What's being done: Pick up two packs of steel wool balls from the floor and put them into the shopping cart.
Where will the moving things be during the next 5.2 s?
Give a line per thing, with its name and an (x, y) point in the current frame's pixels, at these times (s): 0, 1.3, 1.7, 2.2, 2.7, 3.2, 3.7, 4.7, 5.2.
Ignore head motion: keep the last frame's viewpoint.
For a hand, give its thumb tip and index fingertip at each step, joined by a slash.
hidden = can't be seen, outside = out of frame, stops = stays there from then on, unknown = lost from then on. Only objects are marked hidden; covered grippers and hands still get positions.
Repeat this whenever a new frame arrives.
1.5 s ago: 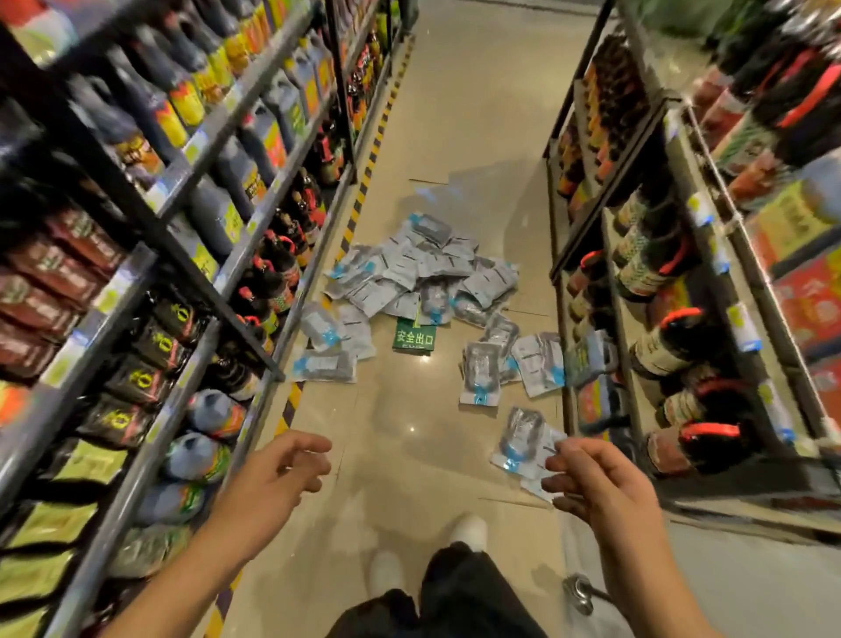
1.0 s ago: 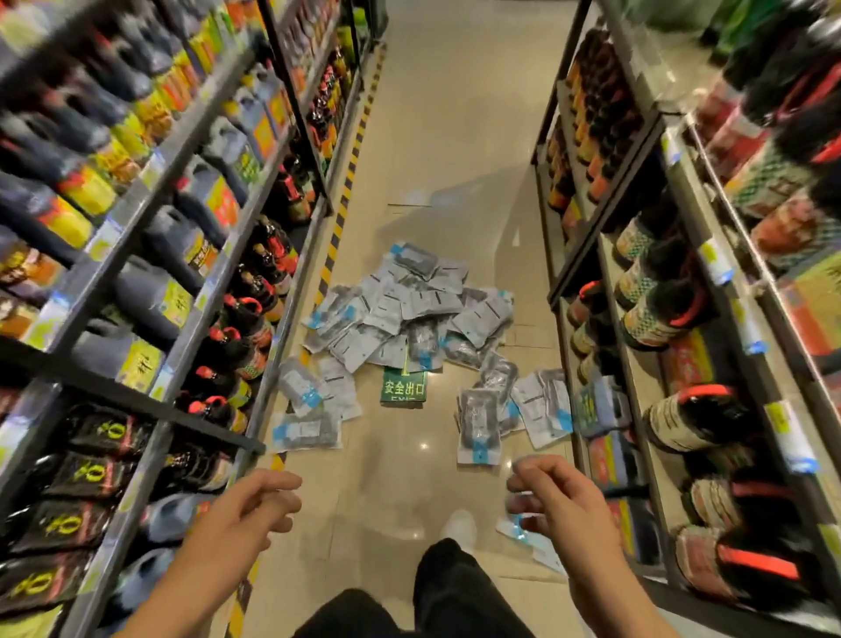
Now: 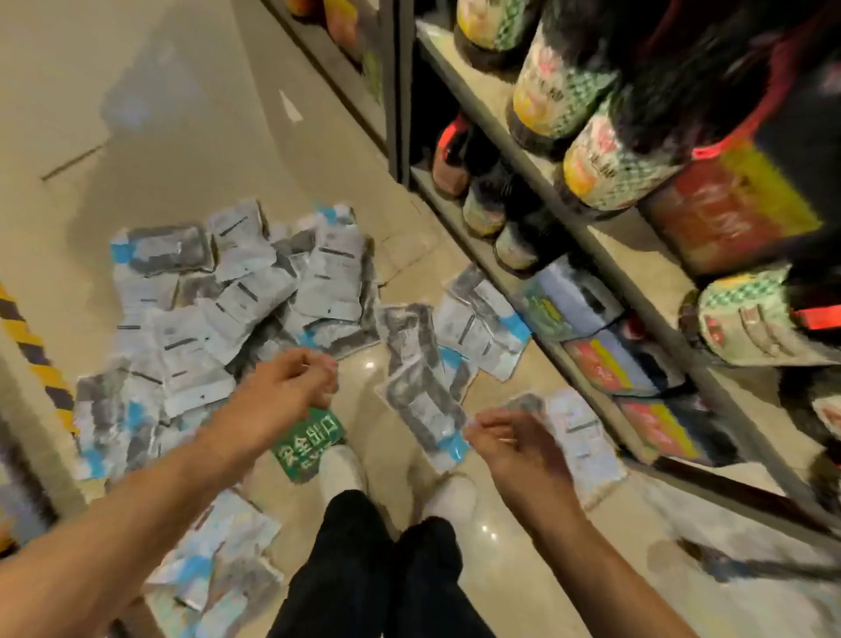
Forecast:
steel wool pack, white and blue: (409, 334) (398, 340) (378, 360) (508, 474) hidden hidden hidden hidden hidden
steel wool pack, white and blue: (424, 412) (424, 418) (458, 411) (731, 529) hidden hidden hidden hidden hidden
left hand: (327, 373)/(339, 370) (403, 354)/(399, 351) (392, 359)/(382, 354) (527, 483)/(487, 428) unknown
right hand: (465, 426)/(472, 423) (430, 428)/(443, 418) (457, 437)/(467, 423) (715, 561)/(715, 503) unknown

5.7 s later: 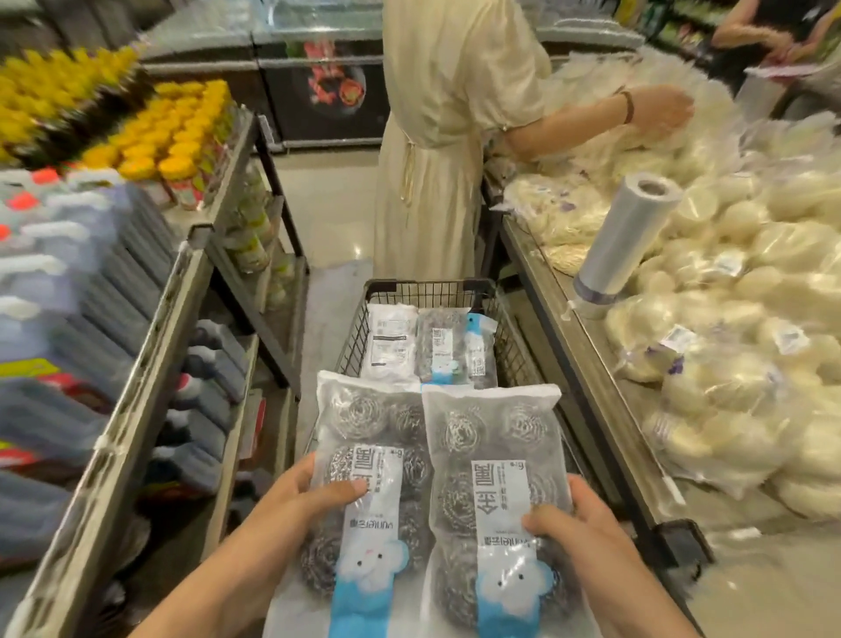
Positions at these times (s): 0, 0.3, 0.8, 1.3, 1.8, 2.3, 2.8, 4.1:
steel wool pack, white and blue: (364, 513) (371, 415) (405, 312) (421, 345) (417, 351) (423, 346) stops
steel wool pack, white and blue: (499, 513) (484, 426) (488, 322) (477, 357) (473, 363) (472, 349) stops
left hand: (365, 492)/(370, 464) (371, 401)/(375, 381) (399, 299)/(396, 294) (415, 330)/(414, 330) (416, 338)/(403, 333) (416, 337)/(389, 332) (389, 386)/(385, 375) outside
right hand: (523, 533)/(519, 498) (496, 435)/(498, 412) (494, 314)/(496, 298) (481, 346)/(482, 336) (479, 357)/(488, 358) (472, 353)/(480, 343) (479, 385)/(477, 381) outside

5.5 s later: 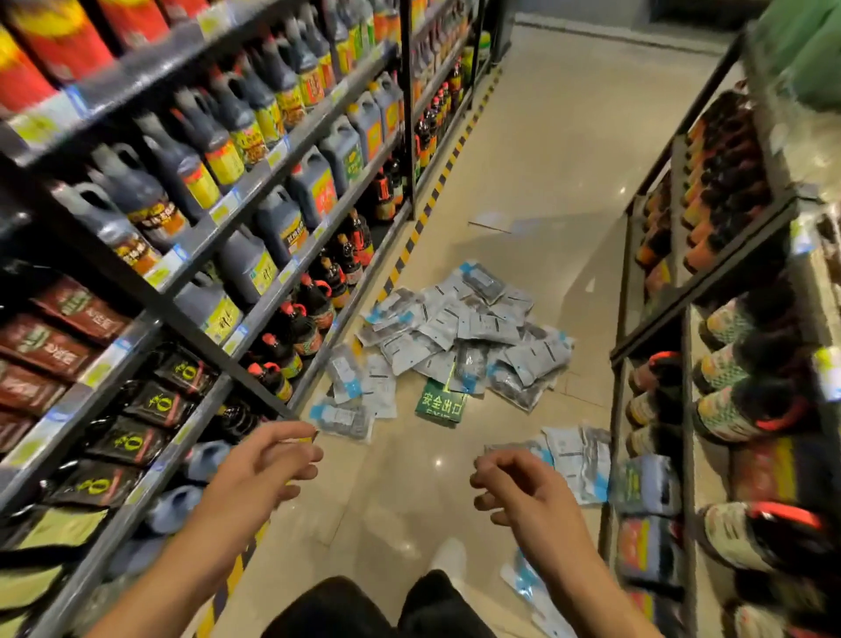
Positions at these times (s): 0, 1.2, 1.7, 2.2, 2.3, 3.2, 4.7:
steel wool pack, white and blue: (342, 420) (342, 420) (342, 420) (342, 420) (346, 427) (344, 285) (519, 189)
steel wool pack, white label back: (378, 387) (378, 387) (378, 387) (379, 387) (380, 391) (402, 286) (570, 269)
left hand: (311, 449)/(319, 436) (351, 368)/(348, 367) (341, 405)/(331, 415) (351, 407)/(341, 431) (351, 415)/(336, 437) (358, 280)/(332, 283) (508, 178)/(530, 188)
right hand: (484, 466)/(477, 470) (392, 367)/(395, 372) (377, 381)/(392, 389) (377, 395)/(388, 394) (376, 396)/(390, 397) (406, 299)/(408, 281) (576, 264)/(604, 279)

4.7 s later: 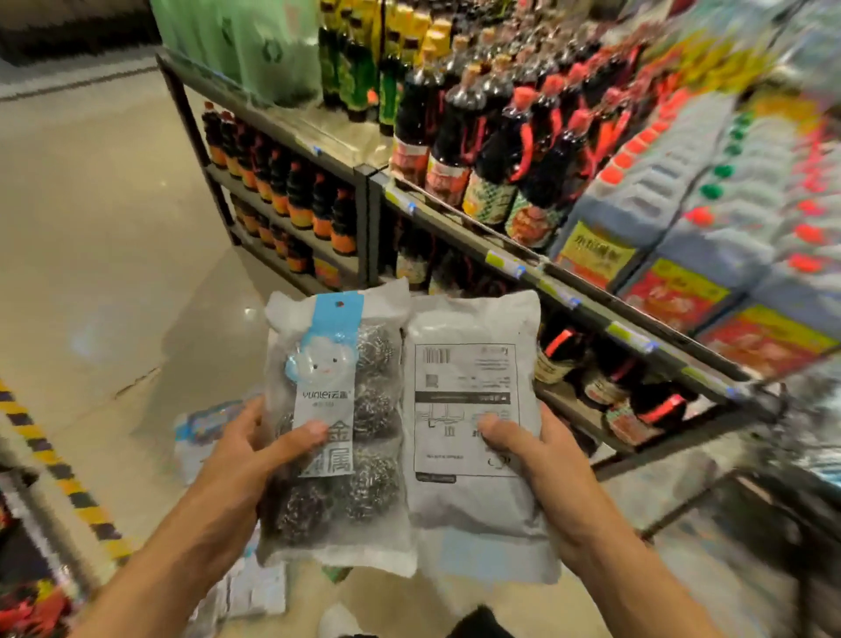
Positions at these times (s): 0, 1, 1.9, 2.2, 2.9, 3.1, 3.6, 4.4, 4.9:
steel wool pack, white and blue: (336, 424) outside outside outside outside outside outside outside outside
steel wool pack, white label back: (476, 431) outside outside outside outside outside outside outside outside
left hand: (340, 446)/(320, 397) outside outside outside outside outside outside outside outside
right hand: (476, 424)/(482, 397) outside outside outside outside outside outside outside outside

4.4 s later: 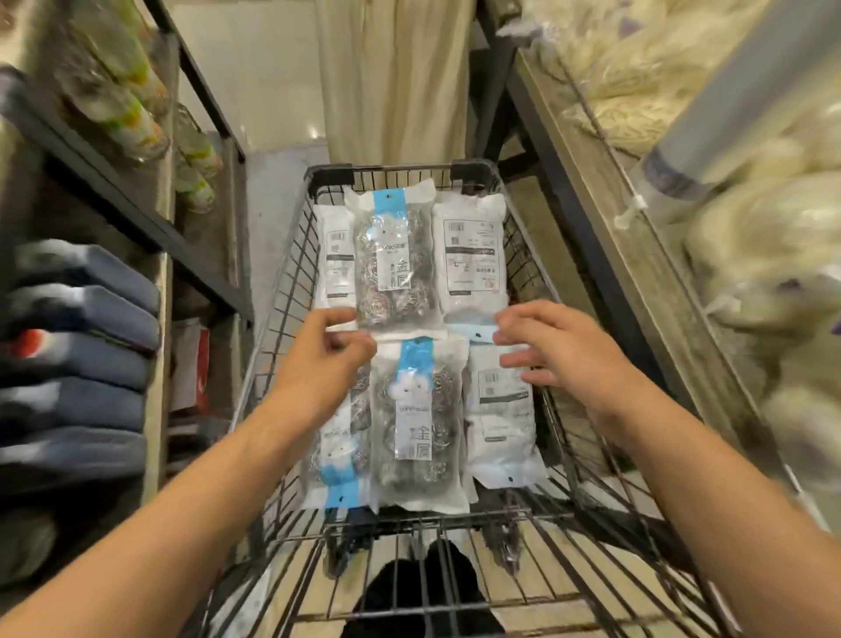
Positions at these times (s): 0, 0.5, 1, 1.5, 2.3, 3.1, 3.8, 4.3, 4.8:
steel wool pack, white label back: hidden hidden hidden (213, 588) (213, 588) (213, 588) (213, 588) (218, 588) (207, 629)
left hand: (370, 339)/(357, 312) (294, 603)/(310, 560) outside unknown
right hand: (497, 316)/(491, 320) outside outside unknown

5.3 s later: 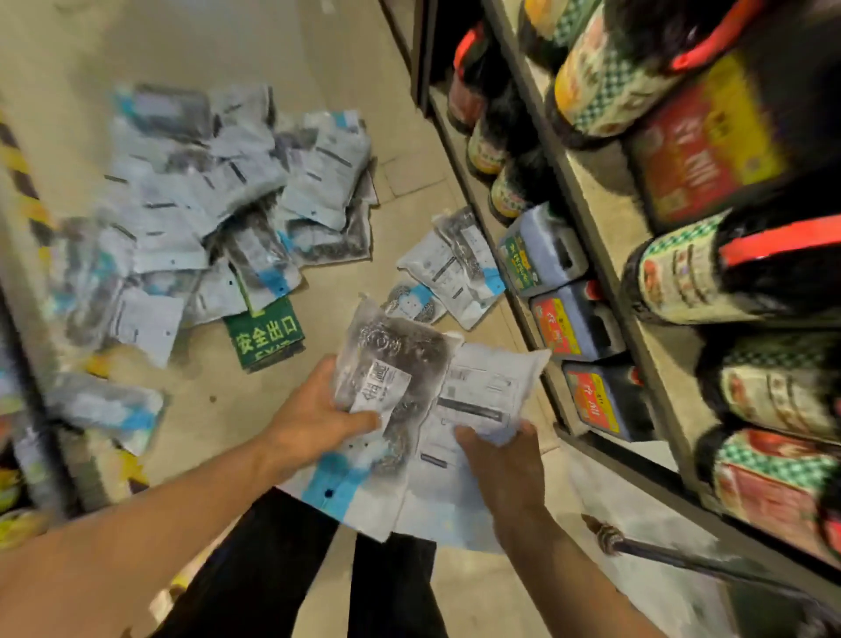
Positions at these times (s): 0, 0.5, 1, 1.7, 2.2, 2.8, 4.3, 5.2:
steel wool pack, white and blue: (372, 414) outside hidden hidden hidden hidden outside outside
steel wool pack, white label back: (467, 441) (705, 528) hidden hidden hidden hidden outside outside

